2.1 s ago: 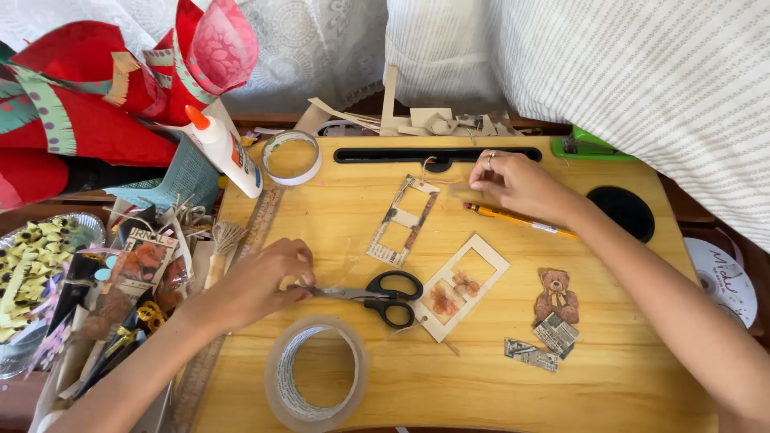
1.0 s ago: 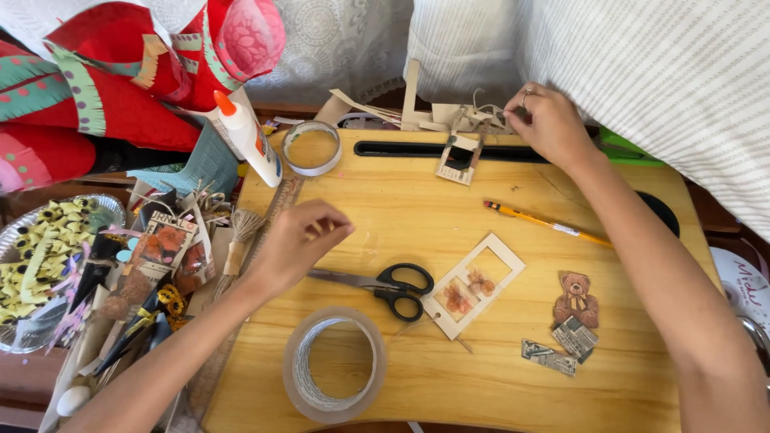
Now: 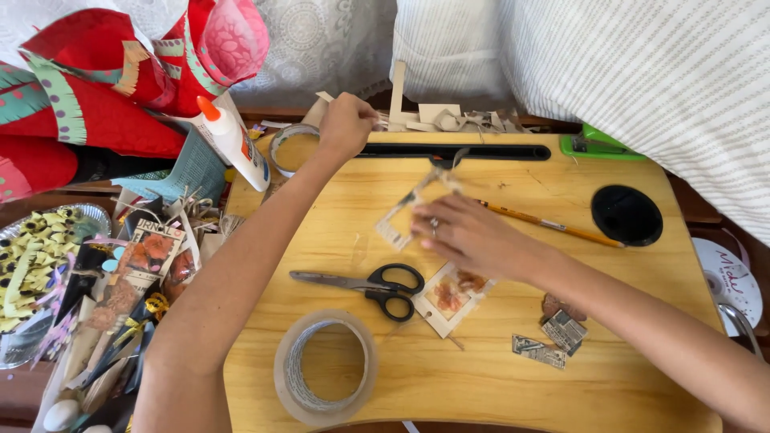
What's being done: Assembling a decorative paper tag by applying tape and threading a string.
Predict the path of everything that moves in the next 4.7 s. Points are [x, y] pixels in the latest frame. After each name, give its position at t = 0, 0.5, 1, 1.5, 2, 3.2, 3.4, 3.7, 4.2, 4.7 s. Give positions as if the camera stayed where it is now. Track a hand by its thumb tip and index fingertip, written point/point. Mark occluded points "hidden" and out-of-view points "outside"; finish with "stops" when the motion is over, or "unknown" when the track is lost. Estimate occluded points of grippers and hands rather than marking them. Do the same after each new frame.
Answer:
newsprint-decorated tag frame with string: [417, 207] [422, 231] [422, 231] [422, 231] [422, 231] [422, 231] [422, 231] [422, 231] [422, 231] [430, 239]
small clear tape scrap: [359, 250] [359, 250] [359, 250] [359, 250] [359, 250] [359, 250] [357, 250] [353, 251] [347, 252] [404, 274]
left hand: [366, 120]/[378, 128] [366, 110]/[371, 118] [355, 119]/[363, 102] [359, 117]/[354, 116] [351, 114]/[338, 132] [364, 192]/[363, 193] [357, 246]/[361, 232] [362, 237]/[358, 240] [346, 228]/[343, 235] [404, 261]/[398, 261]
right hand: [419, 246]/[409, 231] [425, 271]/[409, 260] [431, 277]/[423, 266] [434, 278]/[432, 270] [434, 280]/[430, 270] [447, 286]/[433, 273] [453, 289]/[440, 277] [491, 308]/[471, 298] [540, 312]/[514, 295] [429, 304]/[431, 248]

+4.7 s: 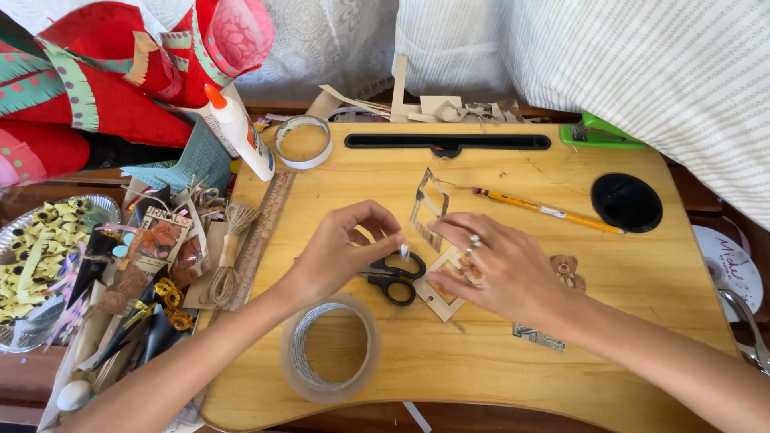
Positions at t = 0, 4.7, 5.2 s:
newsprint-decorated tag frame with string: [428, 208] [414, 220] [414, 220]

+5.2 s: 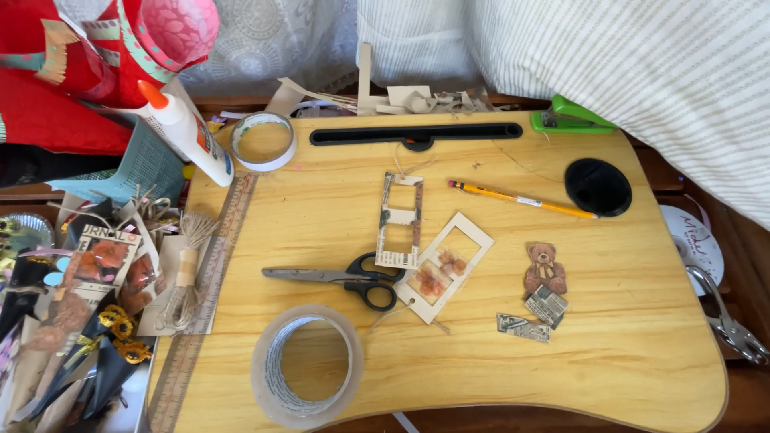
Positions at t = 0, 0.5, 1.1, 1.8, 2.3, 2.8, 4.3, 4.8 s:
newsprint-decorated tag frame with string: [399, 219] [399, 219] [399, 219] [399, 219] [399, 219] [357, 233] [363, 237] [363, 237]
plain cream two-window tag with string: [444, 267] [444, 267] [444, 267] [444, 267] [444, 267] [444, 267] [452, 297] [449, 291]
black-handled scissors: [344, 278] [344, 278] [344, 278] [294, 285] [258, 272] [250, 263] stops
large clear tape roll: [307, 366] [307, 366] [291, 356] [273, 395] [261, 416] [286, 389] [297, 344] [297, 344]
red pressed flower in clear tape: [427, 281] [427, 281] [427, 281] [427, 281] [427, 281] [427, 281] [427, 281] [433, 323]

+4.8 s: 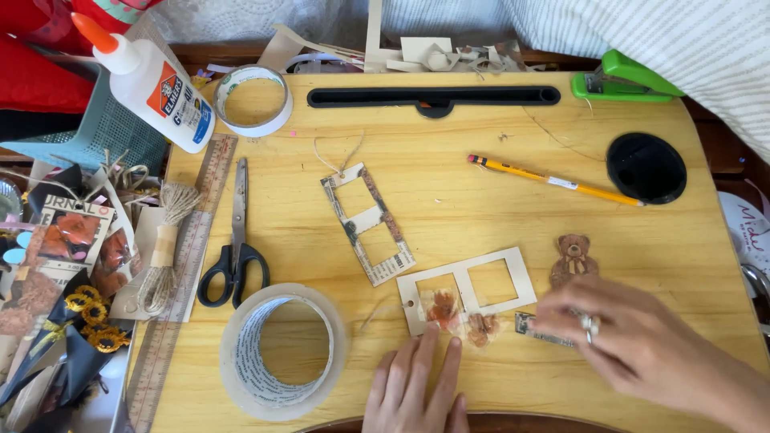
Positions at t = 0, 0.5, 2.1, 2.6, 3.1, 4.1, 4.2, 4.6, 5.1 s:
plain cream two-window tag with string: [467, 291] [478, 321] [466, 342] stops
red pressed flower in clear tape: [442, 310] [446, 313] [461, 310] [461, 310] [461, 310] [461, 310] [461, 310] [461, 301] [457, 299]
orange-brown pressed flower in clear tape: [481, 327] [481, 327] [504, 304] [521, 288] stops
narrow newspaper strip: [541, 328] [594, 295] stops
left hand: [460, 393]/[456, 341] [456, 385]/[438, 328] [457, 412]/[424, 416] unknown
right hand: [568, 330]/[530, 324] [544, 368]/[500, 329] [514, 324]/[510, 311] [479, 409]/[467, 370] [473, 406]/[459, 407] [513, 341]/[486, 303] [518, 318]/[494, 284] [474, 287]/[472, 256] [463, 280]/[467, 262]

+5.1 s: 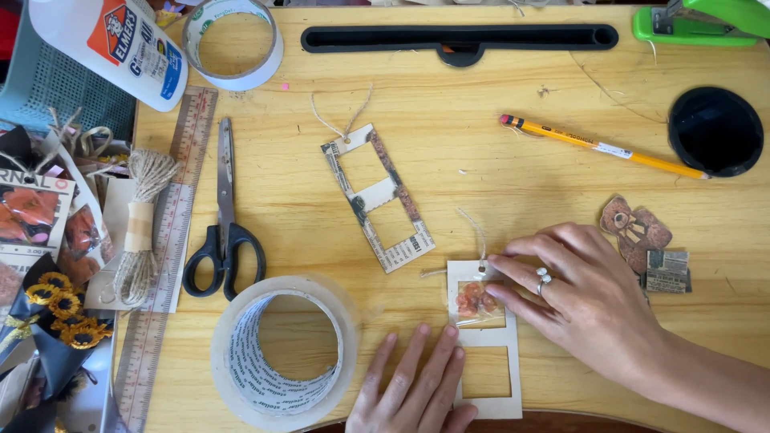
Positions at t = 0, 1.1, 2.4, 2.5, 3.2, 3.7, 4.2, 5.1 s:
plain cream two-window tag with string: [484, 338] [484, 338] [484, 338] [484, 338] [479, 329] [479, 323] [483, 304] [483, 292]
red pressed flower in clear tape: [476, 301] [475, 304] [481, 306] [481, 307] [481, 261] stops
orange-brown pressed flower in clear tape: [549, 286] [549, 286] [549, 286] [549, 286] [549, 286] [549, 286] [547, 287] [578, 425]
left hand: [474, 416]/[461, 349] [476, 416]/[461, 350] [477, 413]/[463, 349] [476, 412]/[463, 349] [478, 404]/[461, 345] [477, 424]/[471, 391] [477, 415]/[468, 366] [478, 431]/[467, 377]
right hand: [488, 285]/[493, 265] [486, 300]/[491, 294] [487, 306]/[486, 279] [491, 306]/[488, 276] [554, 321]/[535, 299] [602, 313]/[594, 281] [563, 293]/[566, 255] outside/[601, 412]

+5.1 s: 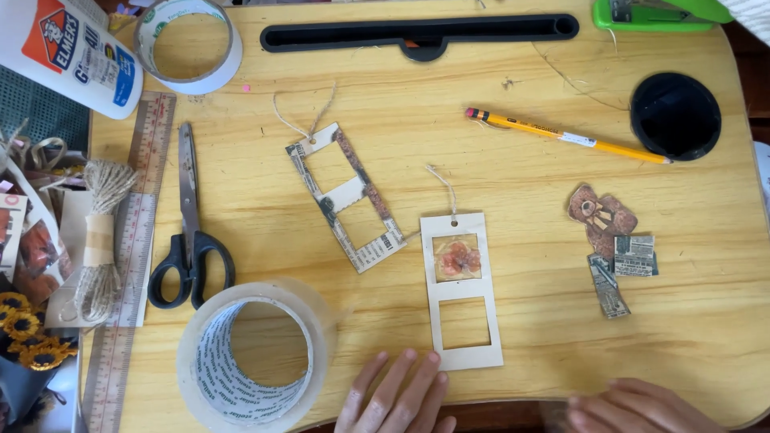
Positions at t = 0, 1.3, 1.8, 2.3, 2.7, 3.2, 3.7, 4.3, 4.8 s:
plain cream two-window tag with string: [461, 290] [461, 290] [461, 290] [461, 290] [461, 290] [461, 290] [461, 290] [447, 285] [446, 280]
orange-brown pressed flower in clear tape: [558, 414] [466, 342] [522, 291] [523, 284] [509, 387] [502, 408] [491, 350] [479, 330] [456, 315]
left hand: [454, 430]/[443, 376] [449, 426]/[440, 368] [446, 424]/[439, 368] [445, 426]/[438, 370] [447, 421]/[440, 368] [448, 420]/[441, 367] [447, 419]/[440, 366] [446, 418]/[440, 364] [442, 415]/[436, 359]
right hand: outside/[578, 401] [512, 361]/[491, 351] [534, 320]/[534, 314] [531, 317]/[528, 308] outside/[531, 377] [554, 389]/[536, 404] [504, 354]/[508, 345] [508, 351]/[499, 342] [494, 353]/[472, 328]

